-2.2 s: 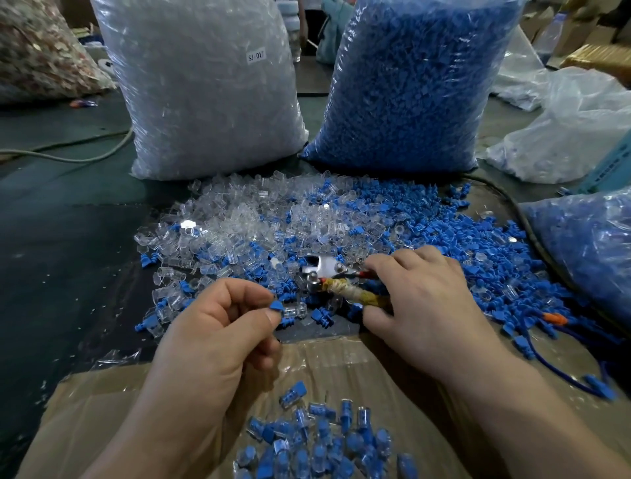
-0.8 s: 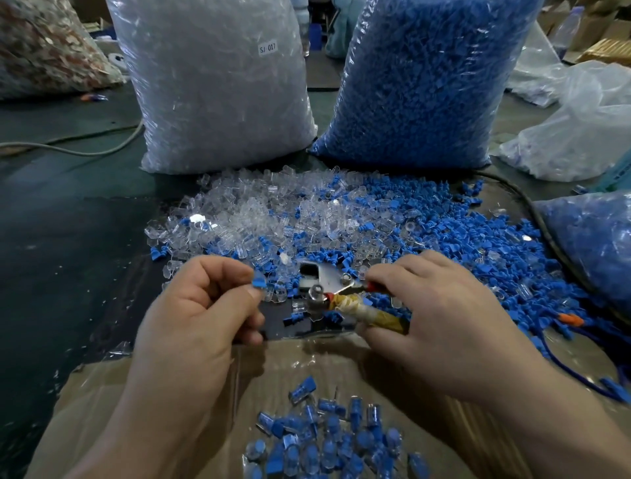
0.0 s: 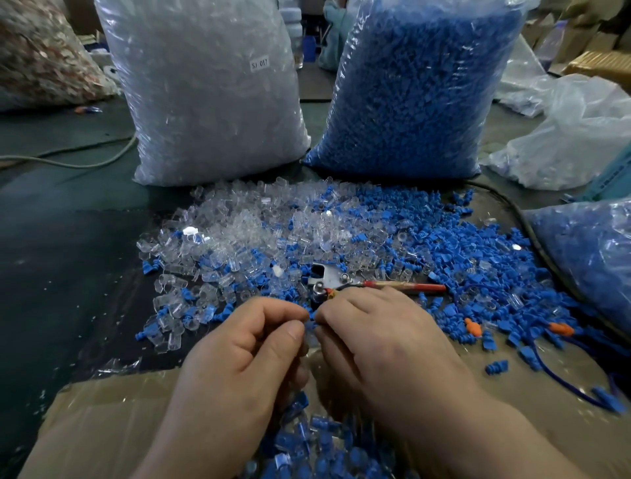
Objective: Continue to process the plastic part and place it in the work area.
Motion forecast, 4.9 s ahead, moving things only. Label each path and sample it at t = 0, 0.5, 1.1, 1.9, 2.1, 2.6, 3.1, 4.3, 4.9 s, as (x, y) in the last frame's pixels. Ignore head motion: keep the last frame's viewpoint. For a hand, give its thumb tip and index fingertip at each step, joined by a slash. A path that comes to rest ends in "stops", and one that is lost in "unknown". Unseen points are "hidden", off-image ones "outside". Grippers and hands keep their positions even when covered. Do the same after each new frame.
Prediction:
small blue and clear plastic part: (311, 319) (320, 349) hidden hidden hidden hidden hidden hidden hidden
left hand: (295, 328)/(310, 319) (333, 364)/(328, 338) (314, 371)/(308, 371) unknown
right hand: (316, 320)/(318, 335) (329, 348)/(334, 377) (321, 383)/(342, 391) unknown

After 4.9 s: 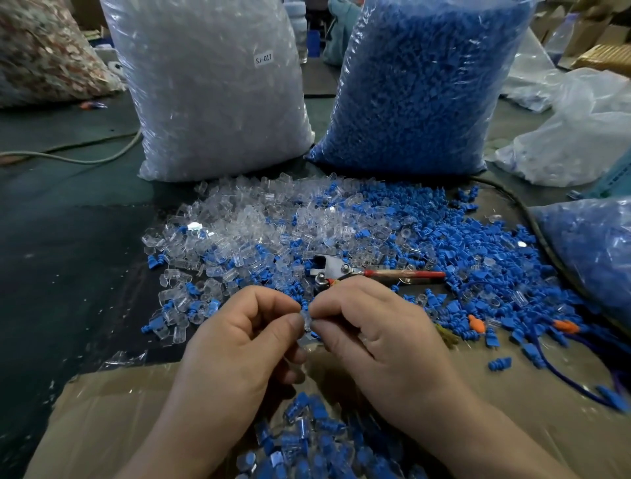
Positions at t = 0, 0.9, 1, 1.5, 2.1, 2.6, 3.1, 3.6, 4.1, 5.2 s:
pliers with red and yellow-taped handles: (355, 275) (352, 282) (353, 282) (354, 282) (331, 310) (330, 318) (341, 293) (355, 287) stops
small blue and clear plastic part: (306, 319) (293, 316) (291, 315) (286, 309) (272, 296) (275, 306) (290, 324) (308, 318) (307, 323) hidden
left hand: (299, 321)/(304, 316) (290, 330)/(292, 324) (288, 328)/(292, 320) (281, 322)/(284, 313) (265, 318)/(263, 296) (266, 317)/(271, 307) (277, 330)/(285, 324) (301, 324)/(312, 317) (307, 312)/(301, 329) unknown
right hand: (313, 319)/(307, 314) (363, 307)/(376, 243) (360, 308)/(372, 257) (358, 303)/(364, 259) (360, 347)/(336, 285) (344, 346)/(323, 293) (346, 318)/(352, 267) (310, 332)/(320, 330) (305, 324)/(322, 352) unknown

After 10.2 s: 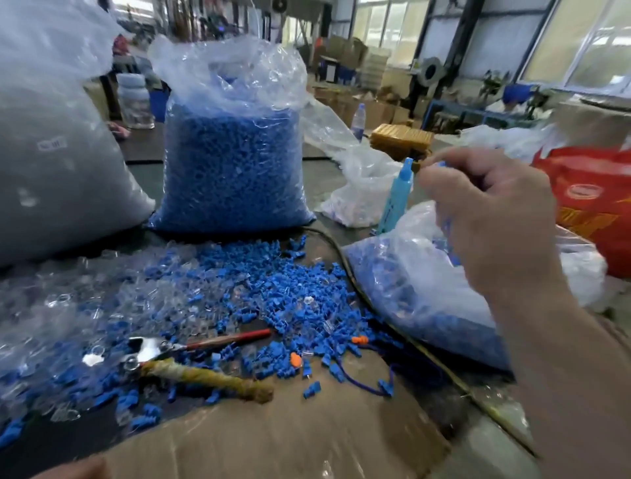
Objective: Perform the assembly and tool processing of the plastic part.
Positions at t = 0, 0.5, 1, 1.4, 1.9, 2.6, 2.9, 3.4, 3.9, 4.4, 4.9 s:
pliers with red and yellow-taped handles: (177, 359) (177, 359) (177, 359) (177, 359) (177, 359) (177, 359) (177, 359) (177, 359) (177, 359) (160, 349) (160, 354)
small blue and clear plastic part: hidden hidden hidden hidden hidden hidden (113, 383) (103, 387) (103, 402) (91, 401) (89, 394)
right hand: (426, 172)/(418, 172) (474, 194)/(478, 210) (193, 463)/(221, 413) (112, 419)/(161, 366) (128, 393)/(139, 388) (135, 377)/(134, 379) (114, 366)/(110, 371) (104, 388)/(94, 393) (99, 396)/(97, 398) (164, 385)/(180, 321) (176, 376)/(175, 330)

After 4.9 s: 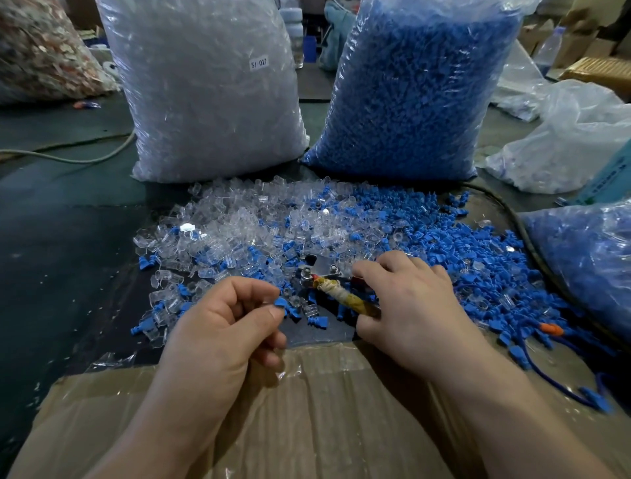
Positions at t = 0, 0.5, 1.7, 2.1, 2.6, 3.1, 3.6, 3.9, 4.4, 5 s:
pliers with red and yellow-taped handles: (337, 284) (326, 294) (353, 286) stops
small blue and clear plastic part: (280, 302) (272, 291) (291, 323) (304, 327) (308, 316) (318, 442) (315, 455) stops
left hand: (276, 312)/(284, 297) (263, 300)/(270, 288) (283, 324)/(292, 306) (301, 324)/(310, 308) (311, 307)/(309, 321) (340, 450)/(338, 425) (267, 323)/(221, 277) (281, 322)/(286, 308) (272, 304)/(271, 303) (273, 305)/(280, 312)
right hand: (346, 309)/(345, 265) (357, 333)/(337, 282) (345, 310)/(364, 269) (300, 334)/(312, 335) (308, 316)/(324, 344) (295, 324)/(323, 294) (286, 321)/(305, 313) (293, 318)/(316, 315) (294, 324)/(316, 322) (302, 315)/(303, 315)

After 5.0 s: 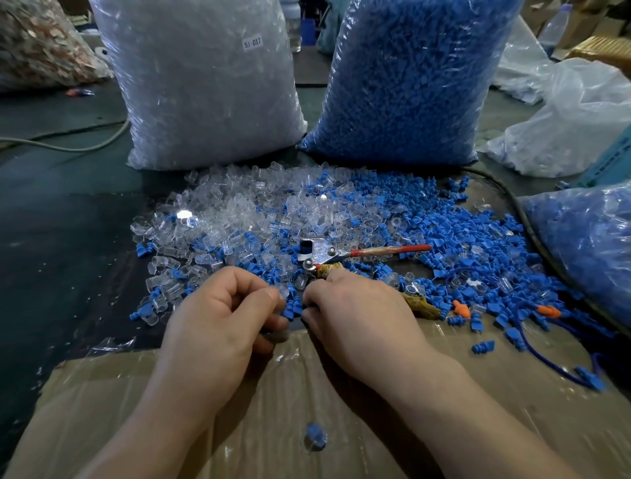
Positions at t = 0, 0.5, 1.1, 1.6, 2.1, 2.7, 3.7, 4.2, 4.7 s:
pliers with red and yellow-taped handles: (345, 259) (345, 259) (345, 259) (331, 271) (315, 283) (311, 287) (336, 268) stops
small blue and clear plastic part: (281, 293) (290, 293) (284, 296) (274, 286) (260, 276) (254, 273) (280, 300) (292, 289) (304, 350)
left hand: (272, 289)/(278, 296) (280, 295)/(283, 278) (285, 306)/(284, 297) (272, 295)/(272, 286) (253, 288)/(256, 272) (245, 284)/(252, 268) (273, 299)/(280, 291) (278, 279)/(287, 288) (301, 353)/(306, 335)
right hand: (302, 300)/(302, 300) (297, 286)/(304, 289) (304, 300)/(294, 255) (337, 294)/(347, 248) (336, 315)/(325, 273) (332, 323)/(315, 275) (333, 295)/(351, 253) (303, 292)/(315, 304) (318, 323)/(343, 348)

